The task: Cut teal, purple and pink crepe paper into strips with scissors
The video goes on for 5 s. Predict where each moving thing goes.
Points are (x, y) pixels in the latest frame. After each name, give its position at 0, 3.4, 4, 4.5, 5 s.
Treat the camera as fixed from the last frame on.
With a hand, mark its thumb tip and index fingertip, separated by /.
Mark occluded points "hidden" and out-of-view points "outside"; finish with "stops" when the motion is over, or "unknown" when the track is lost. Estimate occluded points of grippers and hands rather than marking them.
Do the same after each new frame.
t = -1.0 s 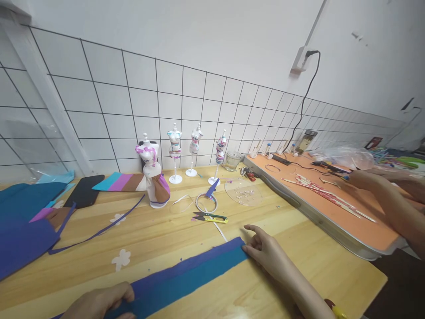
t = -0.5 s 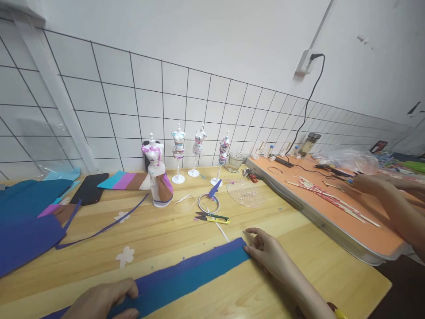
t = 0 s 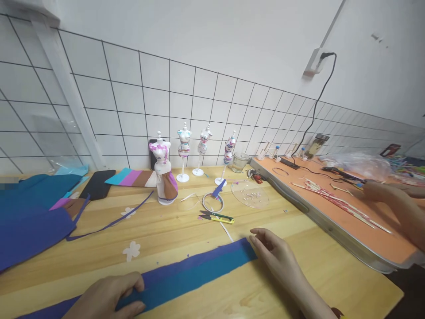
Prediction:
teal crepe paper strip: (181, 286) (136, 310) (164, 292) (174, 284) (182, 281)
purple crepe paper strip: (173, 270) (143, 285) (167, 271) stops
left hand: (139, 301)/(140, 299) outside unknown

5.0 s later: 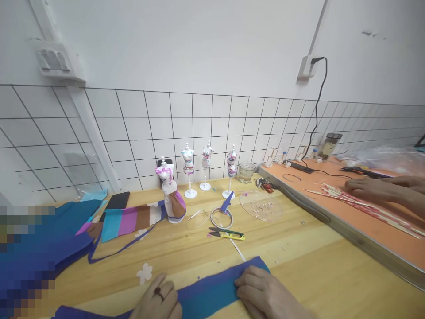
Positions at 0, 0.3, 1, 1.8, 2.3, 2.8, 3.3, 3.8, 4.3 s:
teal crepe paper strip: (193, 306) (215, 298) (214, 296) (215, 297) (215, 296) (216, 298) (215, 298) (214, 298) outside
purple crepe paper strip: (185, 292) (185, 292) (185, 292) (172, 294) (170, 294) (170, 295) (169, 296) (123, 318) (123, 318)
left hand: (182, 303)/(178, 311) (201, 317)/(211, 298) (201, 315)/(212, 297) (202, 318)/(211, 297) outside/(213, 297) outside/(212, 298) (199, 316)/(213, 297) (197, 316)/(211, 299) outside/(205, 298)
right hand: (243, 292)/(237, 305) (243, 295)/(238, 307) (264, 254)/(261, 259) (268, 269)/(259, 255) (269, 268)/(260, 250) (268, 267)/(261, 247) (266, 266)/(261, 246) (252, 280)/(244, 276) (246, 292)/(237, 295)

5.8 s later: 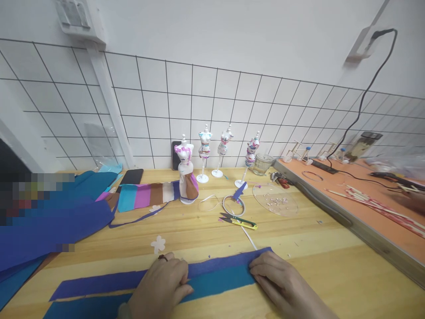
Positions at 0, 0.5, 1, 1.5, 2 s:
left hand: (185, 284)/(181, 289) (187, 277)/(182, 292) (178, 278)/(179, 288) (177, 279)/(173, 285) (177, 277)/(171, 285)

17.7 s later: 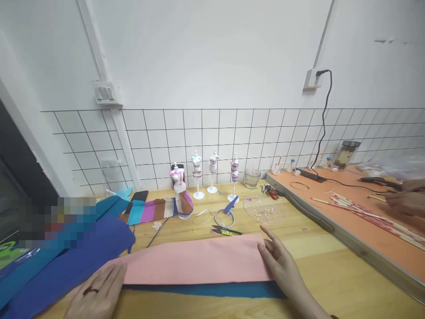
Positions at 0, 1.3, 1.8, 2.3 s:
folded pink crepe paper sheet: (193, 263) (182, 268) stops
right hand: (260, 243)/(259, 226) (242, 264)/(240, 265) (241, 261)/(242, 268) (245, 260)/(243, 262)

